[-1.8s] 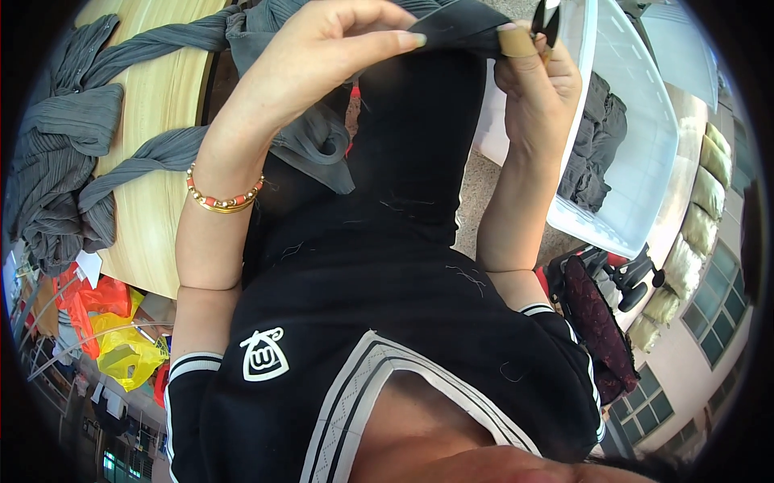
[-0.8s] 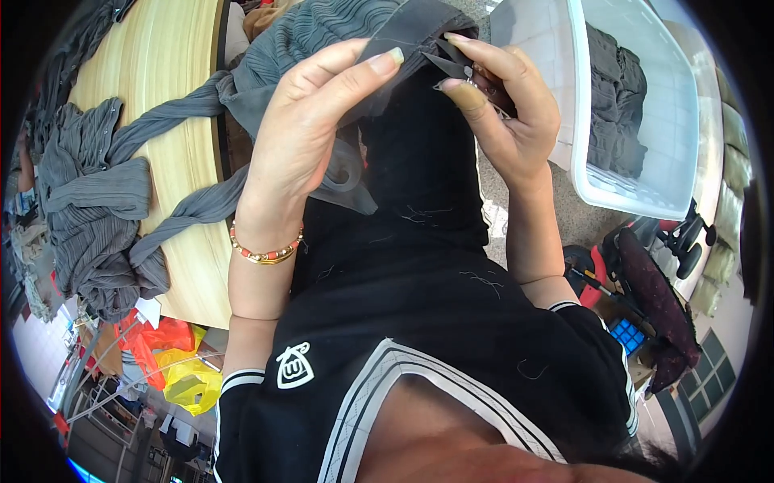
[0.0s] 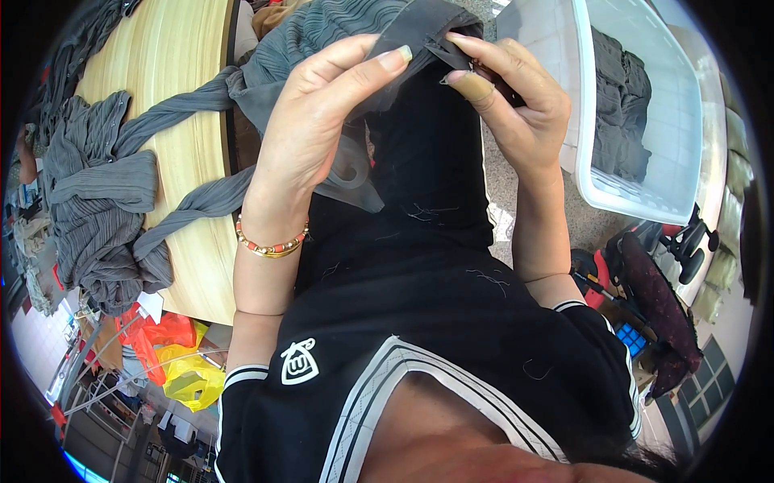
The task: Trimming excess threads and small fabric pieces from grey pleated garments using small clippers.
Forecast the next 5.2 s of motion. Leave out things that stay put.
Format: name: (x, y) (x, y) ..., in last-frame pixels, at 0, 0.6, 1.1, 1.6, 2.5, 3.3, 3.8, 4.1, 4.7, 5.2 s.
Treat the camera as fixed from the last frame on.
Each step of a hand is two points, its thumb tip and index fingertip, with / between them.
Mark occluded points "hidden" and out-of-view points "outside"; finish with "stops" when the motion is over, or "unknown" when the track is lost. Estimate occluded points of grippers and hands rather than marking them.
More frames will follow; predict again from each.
grey pleated garment: (356, 22) (352, 22) (376, 75) (375, 82) (383, 68) (399, 36) (369, 66) (367, 76) (350, 89) (368, 78)
small thread clippers: (472, 65) (475, 62) (465, 80) (465, 74) (464, 25) (481, 13) (467, 73) (446, 91) (436, 77) (450, 5)
left hand: (389, 58)/(412, 40) (393, 58)/(417, 42) (370, 29)/(394, 28) (382, 22)/(410, 25) (372, 14)/(398, 23) (388, 75)/(395, 58) (333, 42)/(351, 24) (352, 24)/(371, 22) (360, 30)/(388, 27) (363, 42)/(383, 43)
right hand: (443, 85)/(447, 40) (451, 78)/(450, 39) (436, 102)/(438, 50) (442, 92)/(446, 45) (451, 46)/(450, 4) (458, 24)/(449, 19) (433, 91)/(444, 38) (420, 107)/(421, 61) (420, 93)/(418, 57) (409, 11)/(416, 19)

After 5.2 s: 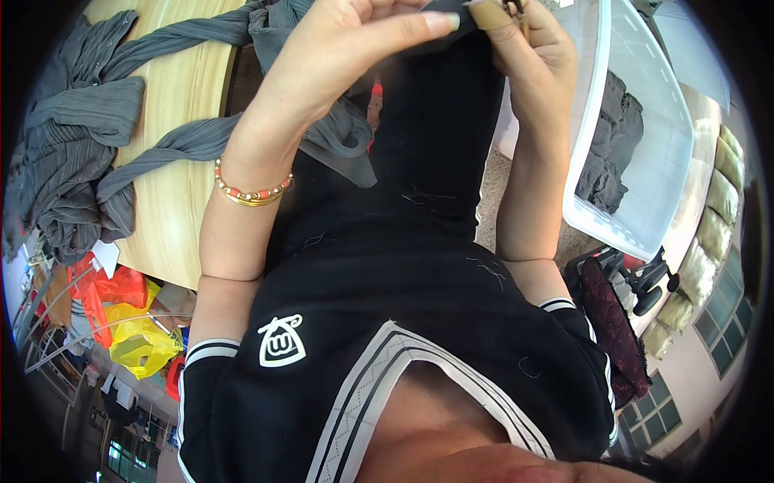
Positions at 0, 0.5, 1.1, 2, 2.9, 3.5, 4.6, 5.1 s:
grey pleated garment: (411, 48) (411, 19) (401, 36) (396, 37) (401, 40) (385, 63) (374, 49) (373, 55)
small thread clippers: (515, 10) (530, 2) (481, 47) (466, 70) (465, 51) (475, 17) (447, 70) (447, 72)
left hand: (420, 12)/(436, 20) (385, 3)/outside outside outside outside (373, 18)/(386, 6) (331, 28)/(351, 15) (334, 32)/(357, 22)
right hand: (475, 0)/(478, 10) outside (442, 59)/(466, 14) (434, 80)/(458, 34) (439, 62)/(455, 23) (425, 14)/(433, 23) (420, 86)/(429, 41) (421, 88)/(427, 42)

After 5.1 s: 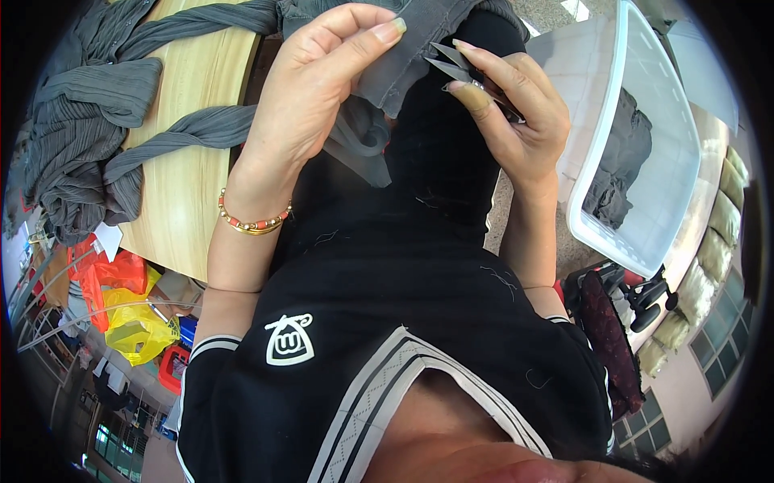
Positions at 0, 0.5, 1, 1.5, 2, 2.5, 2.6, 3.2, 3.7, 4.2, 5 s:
grey pleated garment: (402, 54) (398, 56) (397, 62) (395, 63) (397, 34) (421, 24) (418, 22) (403, 27) (403, 18) (405, 16) (379, 61)
small thread clippers: (474, 77) (470, 78) (466, 78) (459, 76) (495, 61) (472, 54) (475, 51) (523, 49) (481, 84) (475, 66) (455, 100)
left hand: (366, 27)/(388, 20) (362, 27)/(384, 20) (366, 29)/(387, 25) (366, 33)/(389, 27) (362, 24)/(384, 24) (395, 41)/(409, 29) (389, 37)/(404, 26) (360, 34)/(384, 24) (358, 29)/(380, 15) (362, 30)/(388, 18) (367, 11)/(384, 9)

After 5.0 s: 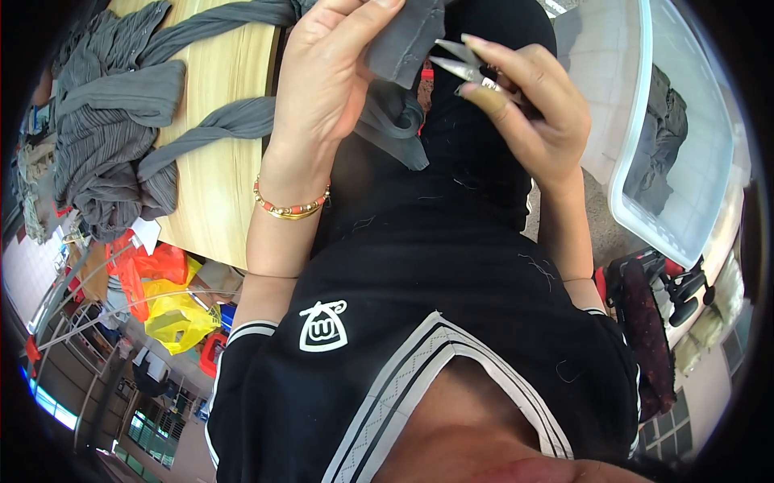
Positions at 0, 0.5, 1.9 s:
grey pleated garment: (399, 42) (407, 43) outside
right hand: (462, 89)/(466, 40) (450, 96)/(451, 49) unknown

